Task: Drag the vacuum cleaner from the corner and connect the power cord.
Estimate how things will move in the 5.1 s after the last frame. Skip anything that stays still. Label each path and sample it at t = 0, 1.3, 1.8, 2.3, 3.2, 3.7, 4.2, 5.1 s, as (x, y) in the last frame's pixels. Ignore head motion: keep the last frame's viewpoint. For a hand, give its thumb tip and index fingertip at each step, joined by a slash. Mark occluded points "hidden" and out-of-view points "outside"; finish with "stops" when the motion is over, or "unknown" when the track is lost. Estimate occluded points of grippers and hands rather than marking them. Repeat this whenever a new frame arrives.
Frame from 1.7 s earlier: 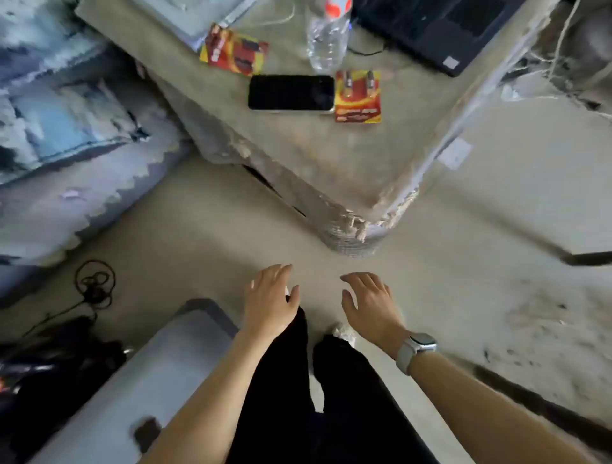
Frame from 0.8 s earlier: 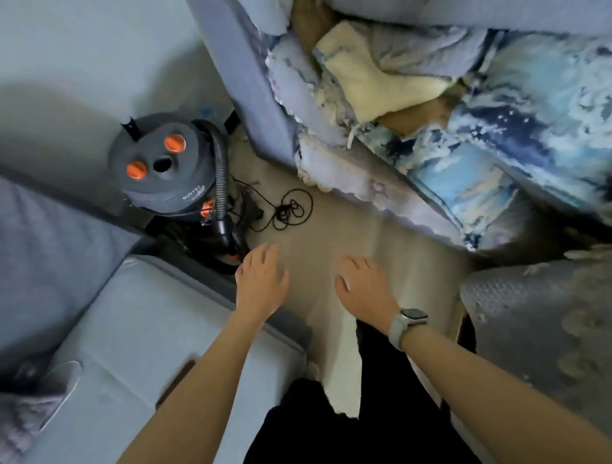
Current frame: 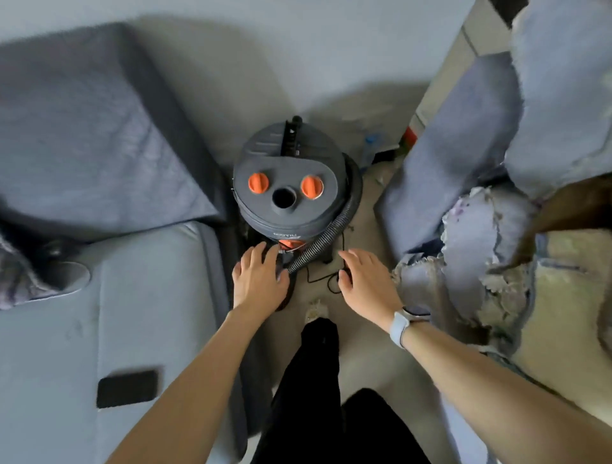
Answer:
grey canister vacuum cleaner with orange knobs: (290, 187) (307, 194) (308, 272) (316, 347) (317, 360) (314, 422) outside outside
black ribbed vacuum hose with nozzle: (330, 234) (369, 254) (375, 322) (387, 376) (327, 416) (326, 451) outside outside
left hand: (285, 269)/(275, 243) (306, 188)/(291, 191) (315, 265)/(296, 259) (326, 341)/(307, 336) (334, 342)/(318, 331) (316, 392)/(301, 375) outside outside
right hand: (344, 274)/(345, 263) (308, 169)/(286, 167) (325, 240)/(306, 232) (335, 312)/(313, 302) (334, 317)/(321, 305) (325, 370)/(316, 361) outside outside

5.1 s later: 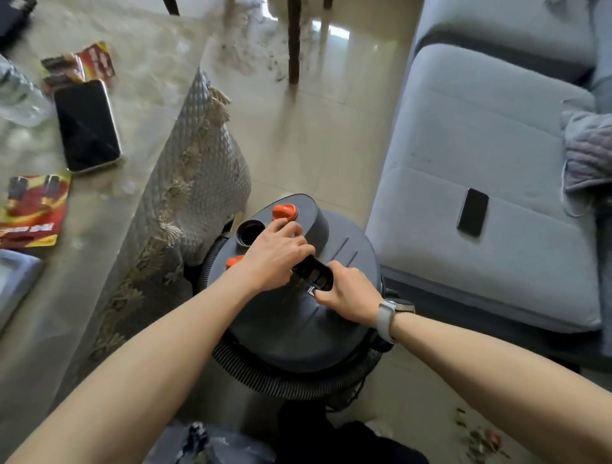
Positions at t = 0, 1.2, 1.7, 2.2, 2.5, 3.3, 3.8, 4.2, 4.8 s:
grey canister vacuum cleaner with orange knobs: (292, 287) (294, 247) (296, 197) (308, 149) (311, 117) (275, 40) (204, 6) outside outside
black ribbed vacuum hose with nozzle: (249, 375) (226, 251) (241, 203) (256, 149) (256, 106) (233, 34) (164, 3) outside outside
left hand: (283, 271)/(303, 259) (281, 249)/(289, 228) (286, 192)/(284, 172) (303, 144)/(302, 124) (305, 107)/(307, 89) (267, 35)/(259, 20) (195, 2)/outside outside outside
right hand: (314, 289)/(323, 276) (300, 272)/(316, 260) (300, 210)/(314, 206) (319, 153)/(332, 149) (320, 118)/(333, 103) (284, 31)/(287, 10) outside outside outside

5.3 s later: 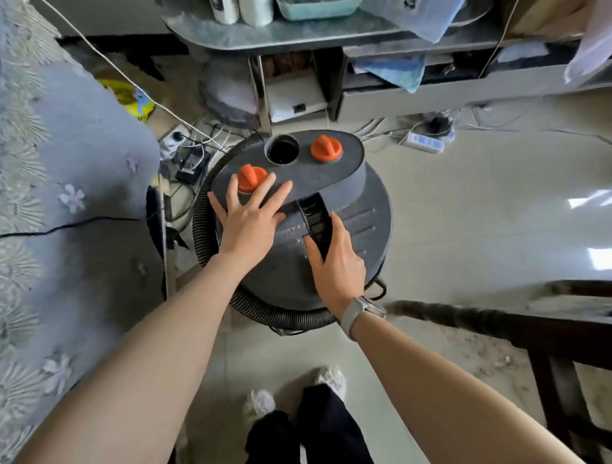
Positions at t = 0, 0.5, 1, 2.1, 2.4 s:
grey canister vacuum cleaner with orange knobs: (301, 220) (285, 147) (294, 161) stops
black power cord with plug: hidden hidden (355, 236) (350, 234) (353, 214)
black ribbed vacuum hose with nozzle: (203, 225) (189, 121) (198, 152) stops
left hand: (280, 209)/(286, 179) (266, 135)/(275, 105) (266, 218)/(260, 192) (271, 207)/(273, 198) (250, 188)/(261, 179)
right hand: (308, 233)/(330, 208) (284, 147)/(308, 133) (340, 235)/(345, 234) (419, 190)/(415, 187) (416, 166)/(414, 159)

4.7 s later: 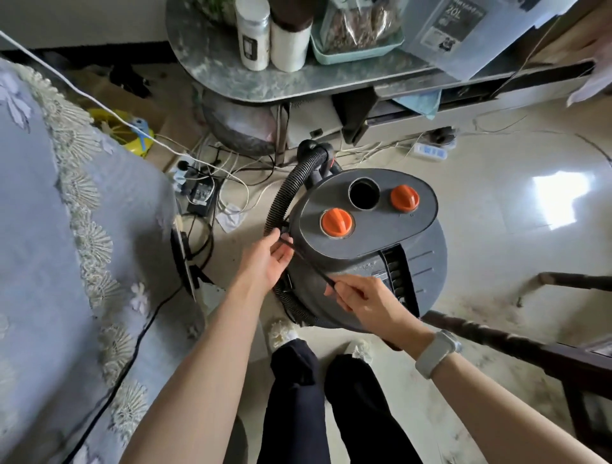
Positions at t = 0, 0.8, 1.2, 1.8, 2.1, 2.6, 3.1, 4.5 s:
black power cord with plug: (312, 265) outside outside outside outside (595, 49) (568, 79) (407, 158)
left hand: (279, 232)/(284, 235) (595, 237)/(585, 246) outside outside outside (607, 31)/(590, 46) (608, 85)/outside (413, 166)/(410, 167)
right hand: (335, 283)/(329, 297) outside outside outside outside outside outside/(601, 52) (428, 146)/(428, 147)

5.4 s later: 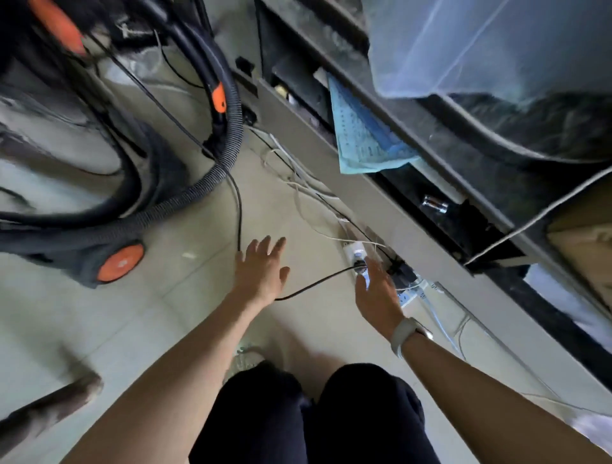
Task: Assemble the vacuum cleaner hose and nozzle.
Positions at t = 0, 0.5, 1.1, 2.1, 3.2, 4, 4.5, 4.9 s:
black ribbed vacuum hose with nozzle: (215, 144) (215, 144) (215, 144) (215, 84) outside (69, 56) (27, 132) (26, 237)

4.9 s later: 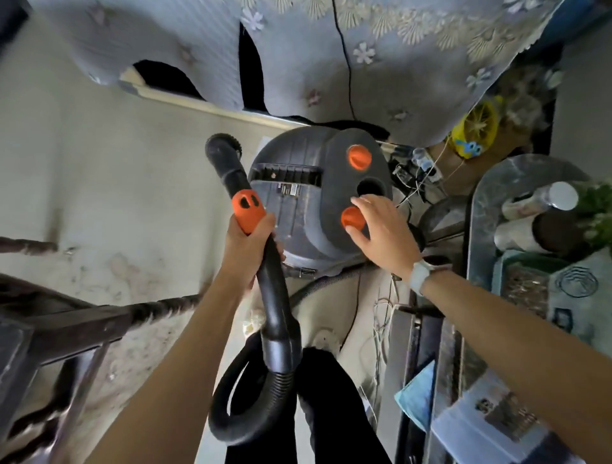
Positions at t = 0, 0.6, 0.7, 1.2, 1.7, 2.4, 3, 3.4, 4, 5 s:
grey canister vacuum cleaner with orange knobs: (320, 199) (321, 198) (320, 195) (310, 172) (310, 156) (310, 157) (300, 162) (308, 158) (330, 168) (348, 146)
black ribbed vacuum hose with nozzle: (268, 268) (202, 255) (200, 253) (192, 238) (214, 204) (250, 190) (223, 190) (240, 193) (257, 187) (237, 215)
left hand: (273, 218)/(265, 218) (223, 218)/(217, 217) (219, 217)/(214, 217) (210, 205)/(206, 205) (233, 172)/(226, 166) (258, 162)/(241, 162) (234, 164)/(216, 161) (251, 171)/(230, 164) (270, 161)/(248, 154) (246, 192)/(231, 183)
right hand: (347, 226)/(355, 204) (285, 179)/(290, 154) (288, 183)/(295, 160) (275, 131)/(290, 113) (292, 104)/(284, 85) (295, 102)/(282, 109) (323, 130)/(305, 111) (317, 131)/(298, 110) (350, 149)/(347, 122) (324, 193)/(320, 161)

